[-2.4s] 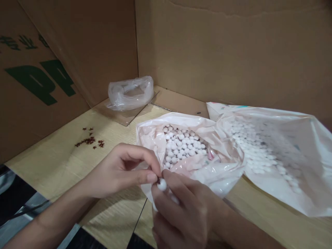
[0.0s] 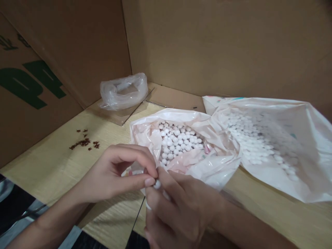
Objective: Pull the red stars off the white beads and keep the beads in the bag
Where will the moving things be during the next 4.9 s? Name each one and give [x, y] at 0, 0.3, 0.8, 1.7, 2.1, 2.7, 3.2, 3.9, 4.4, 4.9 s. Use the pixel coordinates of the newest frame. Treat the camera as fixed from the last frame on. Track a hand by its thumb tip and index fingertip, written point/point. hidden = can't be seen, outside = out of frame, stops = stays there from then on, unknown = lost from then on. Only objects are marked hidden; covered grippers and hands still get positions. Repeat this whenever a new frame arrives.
handful of white beads: [160, 188] [159, 187] [162, 180] [163, 180] [177, 151] [164, 157] [159, 166] [159, 168] stops
left hand: [152, 182]/[155, 183] [156, 182]/[157, 183] [137, 175]/[142, 173] [140, 169]/[145, 170] [149, 165]/[151, 167] [150, 168]/[151, 168] [144, 173]/[149, 174] [151, 178]/[153, 172] [155, 184]/[151, 176] [156, 183]/[154, 177]
right hand: [148, 225]/[151, 211] [147, 220]/[150, 207] [147, 222]/[155, 210] [163, 202]/[170, 203] [196, 136]/[185, 159] [177, 154]/[162, 181] [171, 162]/[154, 195] [173, 165]/[155, 200] [174, 168]/[152, 204] [172, 168]/[150, 206]

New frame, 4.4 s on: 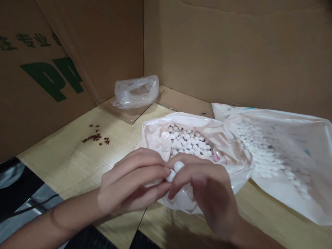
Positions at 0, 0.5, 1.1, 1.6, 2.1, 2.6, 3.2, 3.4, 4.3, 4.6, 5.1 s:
handful of white beads: [175, 171] [176, 170] [176, 170] [186, 160] [187, 164] [186, 163] [186, 172] [186, 174] [178, 181] stops
left hand: [169, 184]/[169, 175] [169, 183]/[171, 176] [170, 184]/[172, 171] [102, 127]/[108, 125] [104, 138]/[106, 142] [102, 136]/[102, 139] [163, 165]/[165, 161] [173, 170]/[175, 165] [174, 178]/[161, 170] [176, 177]/[167, 162] [177, 176]/[175, 151]
right hand: [194, 169]/[169, 203] [192, 169]/[167, 204] [191, 180]/[169, 203] [202, 163]/[180, 186] [199, 162]/[179, 186] [200, 168]/[179, 190] [184, 188]/[173, 186] [181, 190]/[174, 186] [170, 191]/[173, 188] [171, 194]/[171, 188] [172, 195]/[171, 187]

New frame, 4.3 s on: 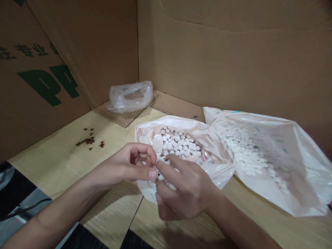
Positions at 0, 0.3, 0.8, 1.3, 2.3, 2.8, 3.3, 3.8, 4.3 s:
handful of white beads: [166, 179] [165, 180] [167, 179] [167, 178] [165, 177] [165, 176] [176, 159] [178, 153] [177, 155]
left hand: [161, 175]/[150, 170] [162, 175]/[156, 162] [162, 173]/[165, 152] [163, 175]/[163, 152] [163, 175]/[159, 152] [157, 170]/[163, 151] [126, 134]/[126, 128] [96, 150]/[99, 145] [103, 143]/[103, 147]
right hand: [158, 189]/[161, 187] [159, 191]/[160, 186] [159, 192]/[160, 185] [157, 191]/[153, 179] [153, 193]/[154, 181] [157, 191]/[158, 185] [176, 164]/[166, 165] [184, 151]/[172, 164] [183, 159]/[172, 175]

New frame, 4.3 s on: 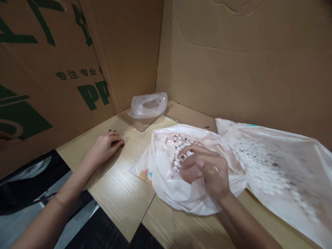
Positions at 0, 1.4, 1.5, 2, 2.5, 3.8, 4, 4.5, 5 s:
handful of white beads: [190, 156] [199, 155] [199, 156] [197, 156] [193, 157] [189, 158] [188, 158] [184, 159] [190, 159]
left hand: [124, 142]/[123, 145] [186, 161]/[188, 163] [187, 162]/[189, 164] [185, 160]/[186, 162] [185, 161]/[180, 167] [185, 166]/[169, 156] [186, 166]/[170, 157] [182, 166]/[168, 157] [183, 166]/[173, 151]
right hand: [196, 159]/[185, 173] [212, 143]/[193, 141] [213, 143]/[193, 142] [207, 146]/[191, 144] [196, 152]/[182, 151] [194, 156]/[176, 156] [193, 159]/[174, 159] [188, 167]/[169, 162] [194, 164]/[174, 159]

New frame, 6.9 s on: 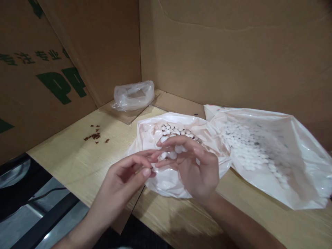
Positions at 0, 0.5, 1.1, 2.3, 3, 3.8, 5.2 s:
handful of white beads: [172, 150] [167, 153] [165, 153] [159, 156] [156, 157] [159, 155] [167, 155]
left hand: [151, 170]/[151, 171] [166, 173]/[166, 176] [170, 168]/[170, 169] [171, 173]/[166, 169] [169, 171]/[166, 172] [170, 170]/[171, 164] [165, 168]/[166, 160]
right hand: [190, 146]/[165, 147] [180, 164]/[153, 158] [176, 166]/[151, 159] [179, 177]/[151, 163] [178, 172]/[149, 166] [179, 169]/[154, 163] [187, 161]/[160, 155]

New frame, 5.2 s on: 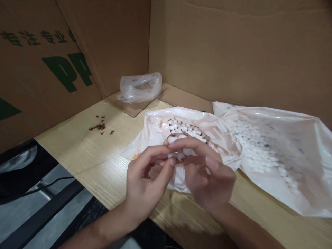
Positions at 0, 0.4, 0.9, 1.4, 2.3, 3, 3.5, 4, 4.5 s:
handful of white beads: [179, 149] [181, 148] [182, 148] [193, 137] [211, 127] [207, 127] [208, 127] [205, 129] [196, 132]
left hand: [172, 163]/[174, 155] [180, 158]/[171, 150] [181, 159]/[166, 153] [177, 150]/[176, 143] [175, 146]/[176, 138] [179, 148]/[172, 148] [176, 141]/[181, 136] [140, 134]/[141, 124] [86, 160]/[89, 151]
right hand: [202, 157]/[171, 149] [203, 153]/[174, 145] [205, 156]/[174, 149] [211, 126]/[191, 126] [230, 115]/[203, 118] [225, 115]/[200, 118] [225, 115]/[200, 117] [221, 116]/[197, 118] [207, 122]/[190, 121]

